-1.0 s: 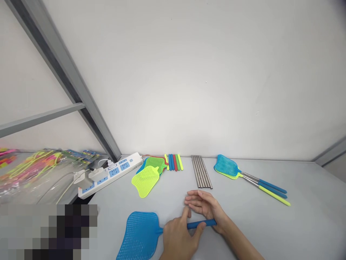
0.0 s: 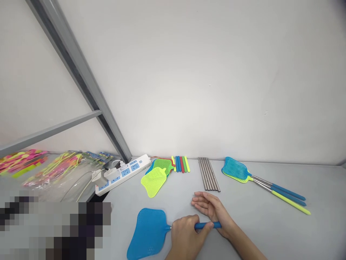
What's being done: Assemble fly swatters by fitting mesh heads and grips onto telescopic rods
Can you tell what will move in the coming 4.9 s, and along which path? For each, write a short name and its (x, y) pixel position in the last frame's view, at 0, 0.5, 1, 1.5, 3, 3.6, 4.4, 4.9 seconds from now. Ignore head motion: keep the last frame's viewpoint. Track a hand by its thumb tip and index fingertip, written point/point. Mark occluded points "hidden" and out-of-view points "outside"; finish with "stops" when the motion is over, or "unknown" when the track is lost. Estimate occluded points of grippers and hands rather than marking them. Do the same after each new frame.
blue telescopic fly swatter: (173, 227) (172, 220) (168, 210) (171, 203) (163, 206) (171, 205) (172, 208) (172, 211)
left hand: (209, 222)/(199, 231) (207, 218)/(198, 224) (198, 211)/(194, 214) (200, 219)/(201, 203) (156, 189)/(167, 186) (165, 190)/(174, 185) (165, 193)/(174, 186) (165, 195)/(176, 190)
right hand: (206, 192)/(197, 194) (206, 192)/(197, 193) (204, 209)/(195, 206) (204, 202)/(200, 207) (193, 227)/(183, 229) (192, 220)/(186, 230) (190, 221)/(185, 235) (189, 223)/(183, 234)

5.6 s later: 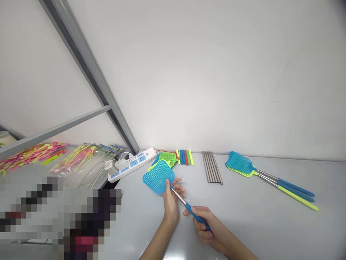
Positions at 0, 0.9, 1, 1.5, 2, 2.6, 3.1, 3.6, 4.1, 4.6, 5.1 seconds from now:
blue telescopic fly swatter: (175, 192) (200, 183) (203, 185) (207, 190) (202, 189) (200, 187) (200, 187) (200, 187) (195, 184) (193, 183) (192, 182)
left hand: (169, 180)/(181, 179) (200, 154)/(200, 170) (205, 156)/(202, 172) (214, 163)/(211, 175) (210, 164)/(207, 172) (202, 161)/(201, 174) (196, 161)/(197, 177) (197, 162)/(200, 178) (188, 162)/(196, 178) stops
right hand: (195, 207)/(186, 210) (193, 217)/(201, 229) (193, 216)/(205, 230) (188, 215)/(199, 231) (188, 217)/(195, 229) (187, 217)/(194, 223) (186, 218)/(198, 227) (187, 219)/(198, 231) (189, 219)/(199, 231) (188, 217)/(193, 231) (189, 216)/(193, 229)

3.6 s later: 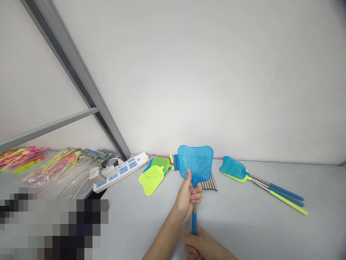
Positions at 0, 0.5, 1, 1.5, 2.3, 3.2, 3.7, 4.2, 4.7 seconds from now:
blue telescopic fly swatter: (195, 197) (190, 194) (187, 192) (187, 192) (187, 192) (190, 188) (192, 186) stops
left hand: (191, 171)/(195, 188) (182, 170)/(191, 188) (181, 170)/(188, 188) (182, 171)/(189, 186) (182, 171)/(188, 184) (187, 173)/(191, 178) (190, 176)/(195, 172) (189, 177)/(193, 178) (193, 180)/(198, 177)
right hand: (181, 234)/(193, 247) (183, 234)/(194, 247) (182, 231)/(187, 247) (183, 230)/(187, 245) (183, 228)/(188, 248) (199, 202)/(191, 218) (200, 200)/(194, 217) (202, 200)/(199, 216) (203, 201)/(199, 213)

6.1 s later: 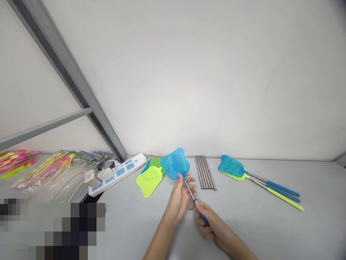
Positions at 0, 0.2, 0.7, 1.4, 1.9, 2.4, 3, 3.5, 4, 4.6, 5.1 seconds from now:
blue telescopic fly swatter: (187, 186) (184, 187) (184, 192) (185, 192) (180, 190) (192, 187) (194, 193) (196, 195) (201, 205) (205, 205) (205, 204)
left hand: (183, 176)/(192, 178) (176, 175)/(186, 177) (177, 178)/(185, 185) (178, 181)/(186, 189) (173, 183)/(179, 182) (180, 186)/(185, 184) (190, 191)/(195, 194) (193, 192)/(196, 201) unknown
right hand: (197, 201)/(194, 212) (196, 203)/(192, 211) (195, 210)/(193, 219) (198, 211)/(198, 224) (204, 199)/(194, 196) (219, 192)/(211, 185) (209, 195)/(202, 189) (207, 196)/(202, 192) (204, 198)/(206, 208) (203, 200)/(207, 215) (203, 199)/(207, 214)

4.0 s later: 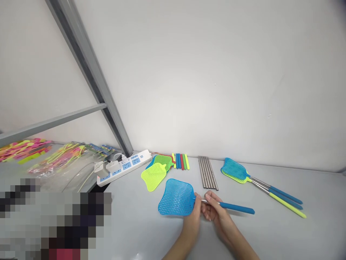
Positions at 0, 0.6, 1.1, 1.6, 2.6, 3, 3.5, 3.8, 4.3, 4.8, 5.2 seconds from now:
blue telescopic fly swatter: (203, 201) (207, 202) (207, 201) (207, 197) (202, 206) (202, 206) (201, 205) (201, 205) (198, 201) (195, 194) (196, 197)
right hand: (207, 195)/(208, 205) (206, 197)/(209, 212) (206, 196)/(209, 210) (209, 193)/(211, 206) (202, 202)/(203, 215) (203, 202)/(205, 214) (204, 204)/(206, 217) (203, 203)/(205, 216) (202, 199)/(204, 213) (198, 192)/(200, 204) (198, 194)/(200, 207)

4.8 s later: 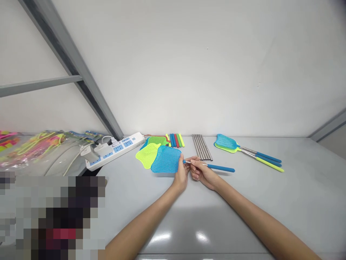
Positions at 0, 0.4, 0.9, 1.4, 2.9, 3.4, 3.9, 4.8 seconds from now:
left hand: (184, 155)/(198, 157) (189, 157)/(200, 154) (187, 158)/(195, 164) (189, 161)/(190, 173) (186, 157)/(182, 167) unknown
right hand: (193, 160)/(196, 170) (194, 162)/(196, 173) (195, 161)/(195, 173) (193, 163)/(196, 175) (199, 161)/(204, 171) (199, 161)/(205, 171) (200, 161)/(206, 171) (202, 161)/(208, 170)

